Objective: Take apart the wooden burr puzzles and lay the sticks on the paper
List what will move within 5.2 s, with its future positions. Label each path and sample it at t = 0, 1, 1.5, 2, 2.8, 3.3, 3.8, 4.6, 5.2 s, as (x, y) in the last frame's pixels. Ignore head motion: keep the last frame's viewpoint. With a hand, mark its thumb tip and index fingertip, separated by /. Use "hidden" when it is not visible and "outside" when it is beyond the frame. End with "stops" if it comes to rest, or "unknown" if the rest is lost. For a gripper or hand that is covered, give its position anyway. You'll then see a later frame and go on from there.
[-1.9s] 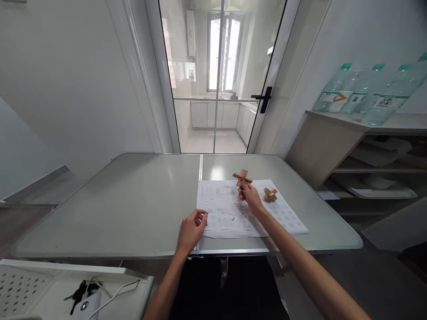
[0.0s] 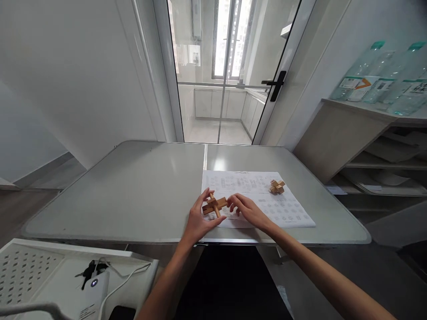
flat notched wooden stick: hidden hidden hidden hidden (221, 215) (223, 214) (225, 216) (225, 215) (215, 205)
flat notched wooden stick: hidden hidden hidden hidden (227, 206) (219, 202) (220, 203) (222, 201) (230, 196)
slotted wooden burr puzzle piece: (215, 205) (221, 209) (221, 209) (222, 209) (223, 205) (225, 203) (225, 203) (227, 203) (235, 196)
left hand: (225, 217)/(211, 189) (229, 224)/(218, 192) (231, 226)/(222, 196) (231, 225)/(227, 207) (230, 221)/(228, 212) (226, 216)/(226, 213) (227, 218)/(225, 215) (228, 220)/(225, 219) (215, 203)/(210, 205)
right hand: (231, 197)/(227, 205) (229, 205)/(233, 217) (228, 206)/(233, 218) (229, 205)/(231, 218) (230, 204)/(232, 215) (232, 202)/(234, 213) (233, 203)/(234, 214) (235, 202)/(236, 213) (244, 196)/(242, 207)

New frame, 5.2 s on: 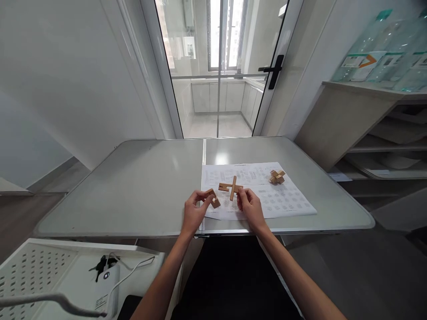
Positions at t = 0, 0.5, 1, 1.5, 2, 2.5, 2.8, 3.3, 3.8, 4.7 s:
flat notched wooden stick: (213, 198) (207, 184) (208, 181) stops
flat notched wooden stick: (228, 188) (228, 188) (227, 189) (227, 189) (224, 190) (221, 193) (221, 193) (222, 194) (222, 192) (212, 185)
slotted wooden burr puzzle piece: (233, 188) (233, 188) (232, 189) (232, 189) (230, 191) (229, 199) (232, 199) (237, 200) (235, 196) (237, 196)
left hand: (213, 196)/(208, 198) (207, 176)/(202, 176) (207, 173)/(205, 172) (207, 171)/(206, 172) (220, 186)/(221, 194) (219, 189)/(222, 198) (219, 189)/(222, 198) (219, 189)/(223, 198) (215, 187)/(219, 197) (202, 181)/(204, 189)
right hand: (241, 188)/(240, 198) (240, 188)/(240, 199) (239, 189)/(239, 199) (239, 189)/(238, 200) (239, 190)/(236, 197) (234, 200)/(224, 192) (235, 200)/(227, 194) (237, 200)/(232, 195) (235, 196)/(227, 191) (240, 192)/(229, 187)

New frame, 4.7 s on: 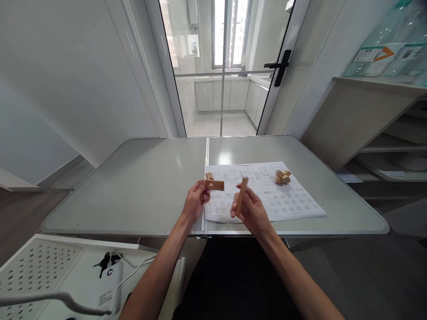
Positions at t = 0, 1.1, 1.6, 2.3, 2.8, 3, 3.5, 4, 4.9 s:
flat notched wooden stick: (215, 185) (219, 181) (220, 182) (218, 179) stops
slotted wooden burr puzzle piece: (241, 196) (225, 175) stops
thick wooden burr puzzle piece: (282, 178) (282, 178) (282, 178) (282, 178) (282, 178) (282, 178) (282, 177) (246, 192) (226, 215)
left hand: (205, 180)/(207, 188) (219, 170)/(214, 175) (219, 172)/(215, 173) (224, 190)/(214, 175) (223, 185)/(212, 174) (221, 181)/(211, 175) (204, 184)/(202, 186) (221, 208)/(217, 198) (232, 224)/(230, 209)
right hand: (244, 192)/(232, 187) (226, 175)/(229, 180) (225, 175)/(230, 180) (229, 178)/(231, 182) (255, 175)/(256, 179) (279, 164)/(279, 167) (280, 180)/(287, 180) (253, 195)/(264, 202) (238, 221)/(238, 218)

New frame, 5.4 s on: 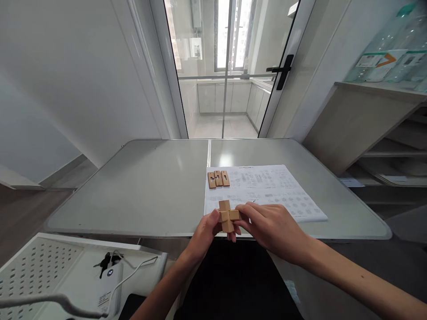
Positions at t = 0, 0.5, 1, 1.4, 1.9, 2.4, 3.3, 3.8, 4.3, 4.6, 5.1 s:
thick wooden burr puzzle piece: (227, 217) (226, 217) (230, 220) (232, 221) (231, 220) (230, 220) (234, 224) stops
left hand: (216, 208)/(238, 227) (216, 206)/(237, 227) (219, 209)/(243, 229) (222, 210)/(243, 231) (219, 210)/(242, 225) (220, 210)/(241, 231) (225, 214)/(245, 230) (226, 215)/(246, 232) (226, 213)/(245, 228) (224, 210)/(244, 221) (230, 215)/(243, 228)
right hand: (239, 219)/(239, 219) (239, 220)/(237, 219) (230, 236)/(223, 203) (234, 235)/(228, 207) (235, 237)/(230, 205) (242, 223)/(236, 218) (238, 236)/(231, 209) (239, 238)/(232, 211) (239, 235)/(232, 209) (234, 234)/(231, 206) (236, 239)/(231, 209)

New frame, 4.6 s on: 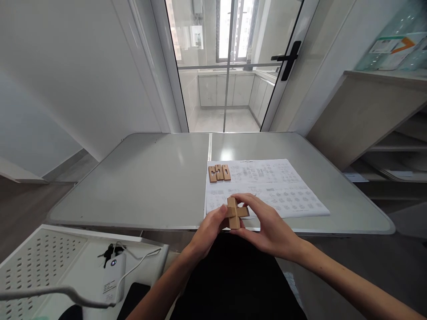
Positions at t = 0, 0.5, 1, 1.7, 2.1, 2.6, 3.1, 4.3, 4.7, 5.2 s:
thick wooden burr puzzle piece: (234, 213) (234, 216) (235, 216) (236, 218) (235, 216) (223, 208) (225, 210) (236, 213) (235, 204) (235, 200)
thick notched wooden stick: hidden hidden hidden (241, 210) (246, 209) (249, 200) stops
thick notched wooden stick: hidden hidden hidden (230, 215) (229, 210) (220, 203) (222, 205) (242, 216) (254, 198) (254, 201)
left hand: (225, 203)/(245, 215) (231, 209)/(244, 222) (231, 208)/(243, 222) (252, 228)/(236, 213) (243, 224)/(230, 210) (230, 216)/(219, 200) (232, 220)/(221, 200) (243, 232)/(237, 206) (241, 216)/(235, 198) (243, 211)/(238, 196)
right hand: (235, 228)/(232, 200) (236, 233)/(232, 202) (236, 233)/(233, 202) (245, 224)/(234, 203) (247, 218)/(242, 196) (246, 208)/(247, 191) (242, 208)/(245, 192) (250, 209)/(249, 221) (263, 195)/(260, 201) (259, 194)/(257, 200)

